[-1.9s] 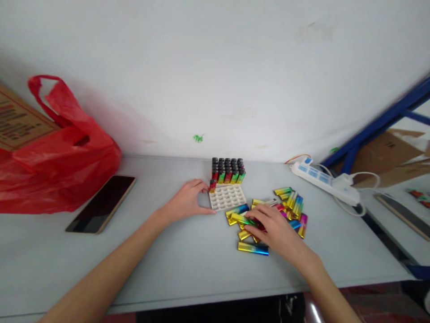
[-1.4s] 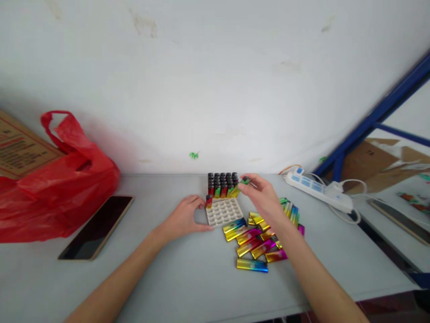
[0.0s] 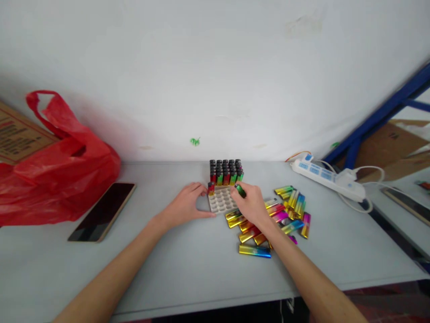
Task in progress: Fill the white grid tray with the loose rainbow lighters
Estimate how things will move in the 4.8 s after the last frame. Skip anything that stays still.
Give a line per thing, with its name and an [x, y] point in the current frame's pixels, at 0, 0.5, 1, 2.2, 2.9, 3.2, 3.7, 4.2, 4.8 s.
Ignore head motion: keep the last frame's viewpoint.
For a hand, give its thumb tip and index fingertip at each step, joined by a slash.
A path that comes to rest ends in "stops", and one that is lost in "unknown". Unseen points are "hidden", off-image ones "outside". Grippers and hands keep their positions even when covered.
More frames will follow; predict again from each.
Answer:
green and gold lighter: [240, 191] [229, 192] [218, 193] [212, 191] stops
silver and gold lighter: hidden hidden hidden [291, 194] [281, 189] [240, 178] [237, 192] [237, 193] [231, 197]
right hand: [231, 188]/[238, 199] [223, 193]/[224, 193] [220, 194]/[218, 193] [287, 190]/[282, 183] [276, 182]/[280, 171] [235, 176]/[235, 179] [227, 189]/[240, 203] [226, 188]/[239, 203] [222, 192]/[226, 200]

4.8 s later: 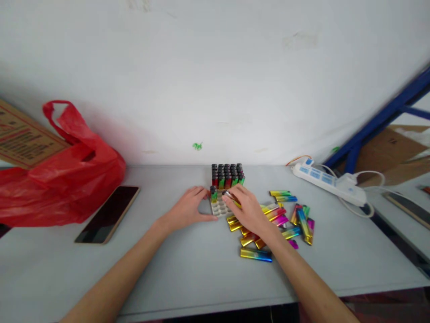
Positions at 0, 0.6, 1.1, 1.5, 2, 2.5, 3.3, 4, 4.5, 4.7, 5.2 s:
white grid tray: [220, 206] [219, 208] [220, 205] [229, 200] [229, 200] [229, 201] [225, 202] [225, 201] [224, 203] [222, 205] [220, 207]
silver and gold lighter: [232, 199] [218, 199] stops
blue and gold lighter: [286, 198] [286, 198] [286, 198] [286, 198] [283, 197] [273, 187] [240, 192] [241, 196] [236, 193] [229, 200] [220, 200]
right hand: [224, 195]/[227, 202] [217, 202]/[217, 201] [220, 199]/[226, 203] [286, 188]/[282, 181] [286, 200]/[287, 195] [276, 187]/[275, 186] [229, 187]/[236, 200] [230, 192]/[238, 206] [228, 192]/[230, 195] [223, 195]/[234, 205] [219, 202]/[220, 202]

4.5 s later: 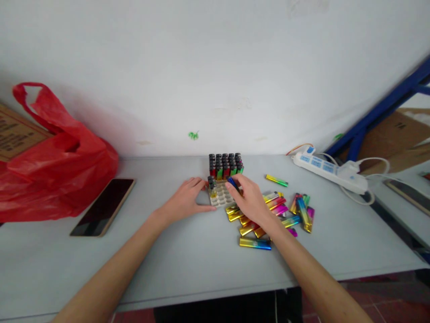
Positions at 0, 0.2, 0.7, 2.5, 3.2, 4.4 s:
blue and gold lighter: [234, 184] [227, 192] [219, 192] [213, 193] stops
green and gold lighter: [276, 180] [276, 180] [276, 180] [244, 178] [241, 188] [214, 195]
right hand: [226, 183]/[228, 186] [221, 187]/[232, 197] [217, 194]/[218, 194] [237, 175]/[241, 189] [231, 185]/[237, 196] [213, 202]/[221, 202]

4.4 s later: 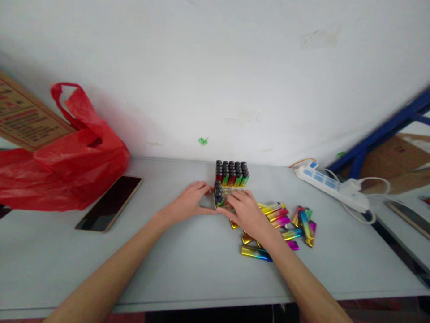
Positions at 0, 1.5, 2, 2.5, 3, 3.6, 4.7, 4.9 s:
silver and gold lighter: hidden [263, 186] [253, 189] [253, 189] [245, 190] [226, 188] stops
right hand: [218, 207]/[225, 208] [260, 177]/[257, 189] [244, 182]/[254, 200] [244, 184]/[253, 201] [240, 189]/[237, 194] [228, 191]/[226, 192] [272, 267]/[265, 256] [271, 264]/[267, 254]

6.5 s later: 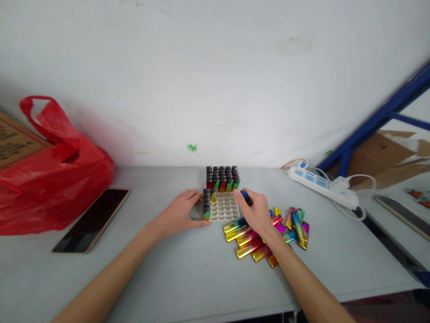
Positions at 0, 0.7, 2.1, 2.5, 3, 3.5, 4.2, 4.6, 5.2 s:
blue and gold lighter: [246, 197] [226, 209] [214, 197] stops
blue and gold lighter: hidden hidden [259, 211] [258, 193] [246, 198] [233, 200] [234, 205] [233, 201] [219, 203]
right hand: [235, 192]/[245, 207] [221, 202]/[229, 212] [264, 211]/[261, 208] [260, 197]/[260, 195] [241, 182]/[240, 193] [223, 198]/[230, 208] [223, 202]/[234, 214] [223, 199]/[229, 208] [217, 201]/[221, 208]

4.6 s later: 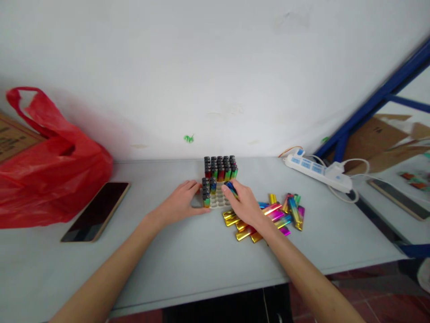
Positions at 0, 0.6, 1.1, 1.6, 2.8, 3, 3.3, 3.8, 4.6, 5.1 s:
blue and gold lighter: [231, 188] [218, 191] [213, 189] stops
blue and gold lighter: [294, 212] [294, 212] [294, 212] [296, 214] [231, 180] [231, 187] [233, 189] [234, 189] [219, 197] [214, 196]
right hand: [222, 187]/[227, 196] [216, 190]/[221, 196] [212, 196]/[216, 193] [291, 197]/[287, 207] [217, 177]/[231, 189] [219, 184]/[232, 197] [223, 186]/[231, 198] [224, 186]/[231, 197] [214, 199]/[217, 201] [218, 196]/[226, 199]

